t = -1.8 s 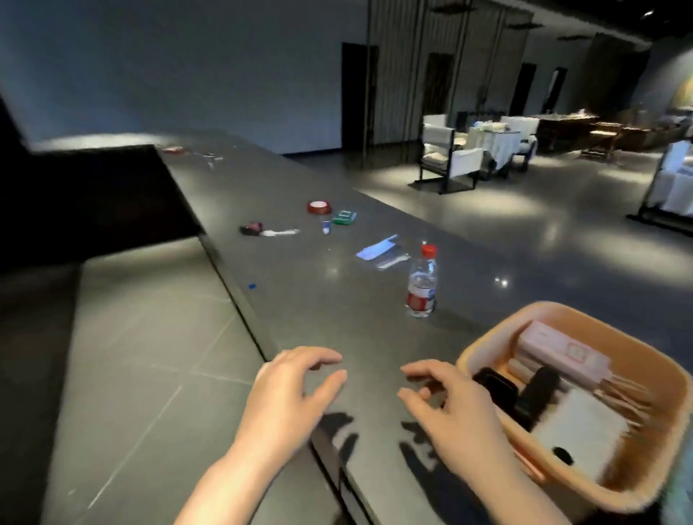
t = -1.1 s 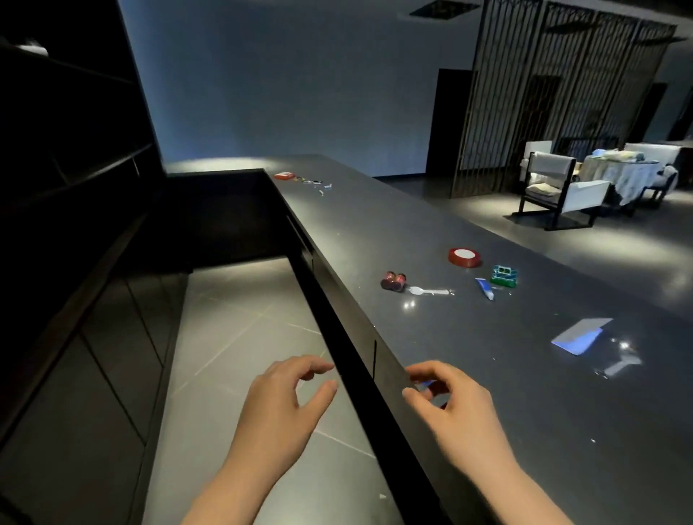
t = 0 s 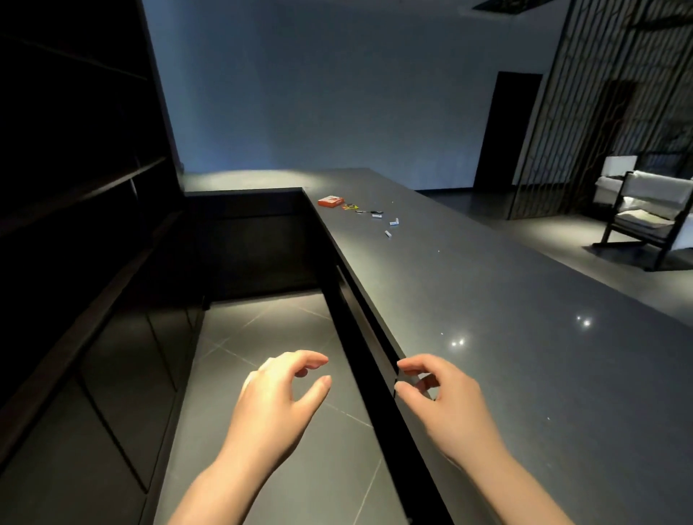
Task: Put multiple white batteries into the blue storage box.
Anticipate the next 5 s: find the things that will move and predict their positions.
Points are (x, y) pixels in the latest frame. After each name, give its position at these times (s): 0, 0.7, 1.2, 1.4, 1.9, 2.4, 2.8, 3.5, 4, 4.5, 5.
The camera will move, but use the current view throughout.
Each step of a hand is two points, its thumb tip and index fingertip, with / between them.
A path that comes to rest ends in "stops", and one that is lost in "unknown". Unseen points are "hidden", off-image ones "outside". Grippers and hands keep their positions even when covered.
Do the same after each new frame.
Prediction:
white battery: (388, 234) (388, 234) (388, 234) (388, 234) (388, 234) (390, 230) (398, 224) (394, 223) stops
white battery: (377, 217) (377, 217) (377, 217) (377, 217) (377, 217) (379, 215) (379, 223) (397, 226) (394, 227) (389, 225) (387, 223)
left hand: (331, 377)/(332, 361) (324, 239)/(326, 232) (308, 214)/(311, 210) (314, 210)/(317, 207) (345, 207)/(348, 206) (365, 214)/(375, 211) (374, 219)/(384, 216) (394, 222)/(402, 216) (394, 223)/(395, 221) (382, 222)/(395, 219) (382, 220)/(390, 217)
right hand: (398, 388)/(394, 371) (361, 250)/(359, 242) (333, 224)/(333, 218) (333, 218)/(333, 213) (378, 229)/(385, 224) (387, 231)/(390, 229) (397, 224)/(399, 223) (387, 224)/(400, 219) (387, 225)/(397, 222) stops

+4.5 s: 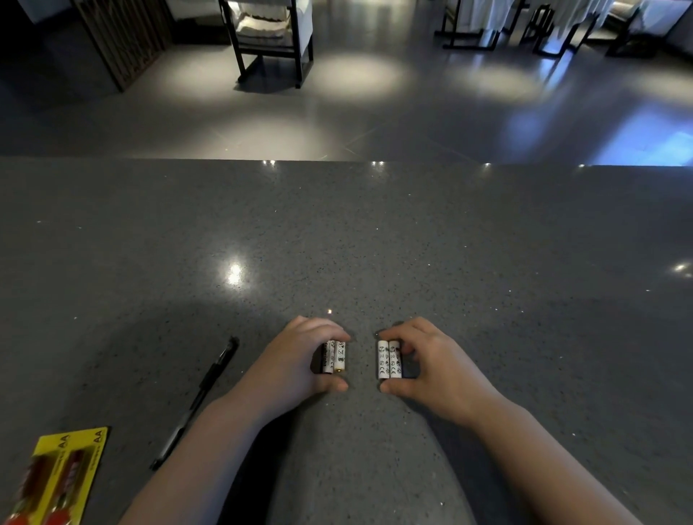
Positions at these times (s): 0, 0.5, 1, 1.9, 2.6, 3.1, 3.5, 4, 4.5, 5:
white battery: (395, 359) (396, 369) (560, 456) hidden hidden hidden hidden hidden outside outside
white battery: (383, 359) (384, 367) (542, 439) hidden hidden hidden hidden hidden outside outside
white battery: (329, 356) (333, 364) (432, 394) hidden hidden hidden hidden outside outside outside
white battery: (340, 356) (344, 365) (455, 406) hidden hidden hidden hidden outside outside outside
left hand: (351, 388)/(353, 335) (358, 391)/(352, 349) (461, 446)/(467, 395) unknown
right hand: (377, 388)/(376, 333) (379, 394)/(384, 352) (520, 477)/(558, 440) unknown

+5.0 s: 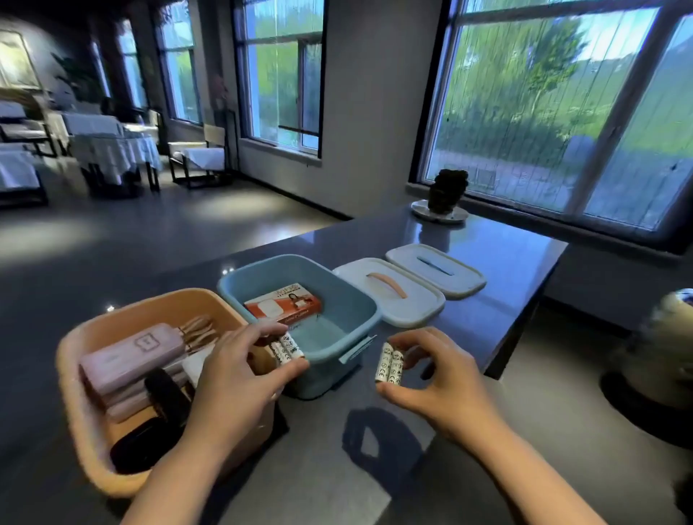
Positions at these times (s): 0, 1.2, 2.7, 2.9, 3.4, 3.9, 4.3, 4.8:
white battery: (395, 367) (249, 313) hidden hidden hidden hidden hidden hidden
white battery: (383, 363) (242, 318) hidden hidden hidden hidden hidden hidden
white battery: (280, 353) (246, 296) (285, 304) (279, 306) hidden hidden hidden hidden
white battery: (292, 347) (252, 291) (291, 299) (286, 302) hidden hidden hidden hidden
left hand: (305, 365)/(290, 331) (269, 302)/(245, 279) (311, 312)/(291, 280) (304, 318)/(283, 281) (258, 326)/(238, 299) (258, 326)/(238, 301) stops
right hand: (379, 393)/(386, 350) (247, 325)/(232, 303) (279, 307)/(284, 310) (274, 312)/(285, 315) (261, 345)/(273, 337) (259, 346)/(253, 329) (255, 343)/(250, 328) (268, 349)/(256, 337)

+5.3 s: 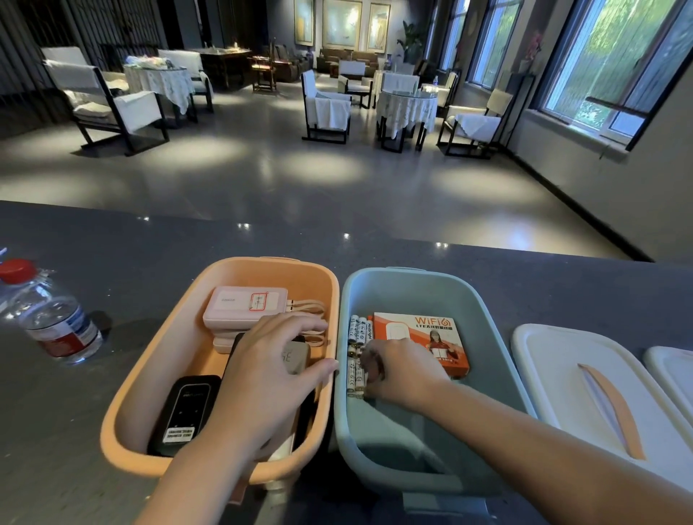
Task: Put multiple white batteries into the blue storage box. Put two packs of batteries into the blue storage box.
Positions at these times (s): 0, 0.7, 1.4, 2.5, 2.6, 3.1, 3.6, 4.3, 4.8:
left hand: (335, 365)/(330, 329) (147, 456)/(140, 425) unknown
right hand: (367, 386)/(364, 365) (249, 406)/(229, 362) outside outside outside outside outside unknown

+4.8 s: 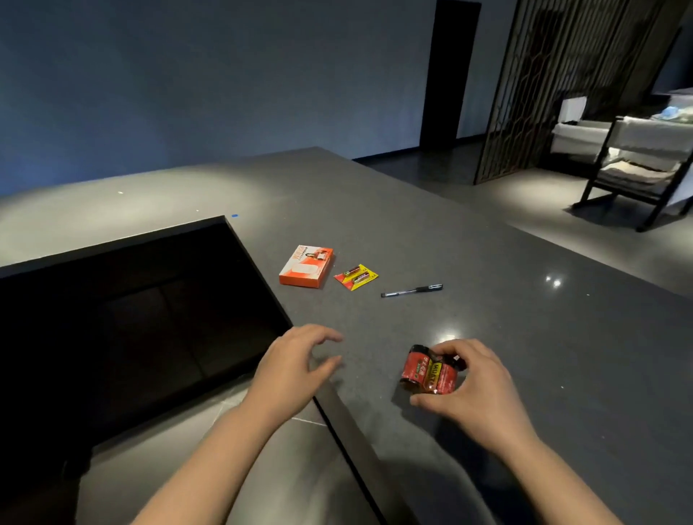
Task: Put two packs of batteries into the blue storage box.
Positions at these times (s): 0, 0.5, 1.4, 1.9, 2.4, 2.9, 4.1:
red shrink-wrapped battery pack: (431, 372) (357, 269) (418, 272) hidden hidden hidden hidden
yellow AA battery pack: (356, 277) (359, 276) (420, 297) hidden hidden hidden hidden
left hand: (341, 359)/(345, 339) (347, 282)/(359, 266) (410, 302)/(434, 286) unknown
right hand: (411, 408)/(430, 357) (358, 318)/(382, 295) (422, 347)/(466, 335) unknown

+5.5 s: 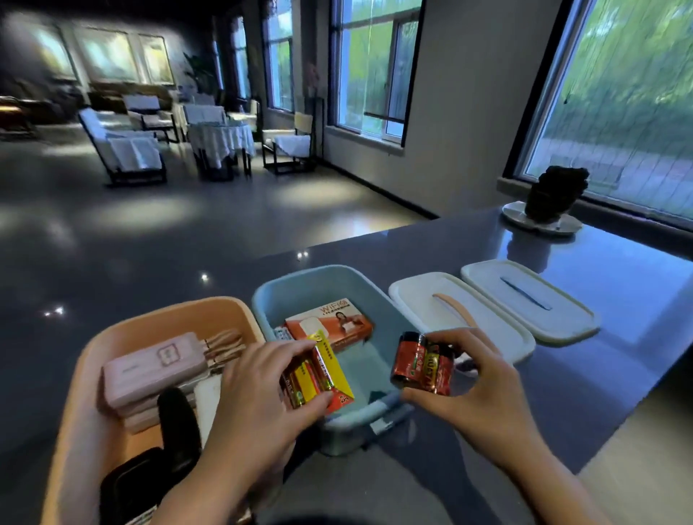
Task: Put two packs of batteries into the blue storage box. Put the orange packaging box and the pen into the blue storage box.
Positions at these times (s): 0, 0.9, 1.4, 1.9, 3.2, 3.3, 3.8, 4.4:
red shrink-wrapped battery pack: (423, 365) (391, 291) (390, 306) (350, 357) hidden hidden hidden hidden
yellow AA battery pack: (316, 377) (347, 371) (345, 414) (342, 400) hidden hidden hidden hidden
left hand: (341, 395)/(323, 340) (359, 380)/(337, 355) (337, 408)/(322, 385) (292, 345)/(297, 331) outside outside unknown
right hand: (402, 402)/(419, 346) (386, 318)/(385, 279) (387, 334)/(385, 292) (355, 383)/(335, 344) (298, 448)/(260, 434) outside unknown

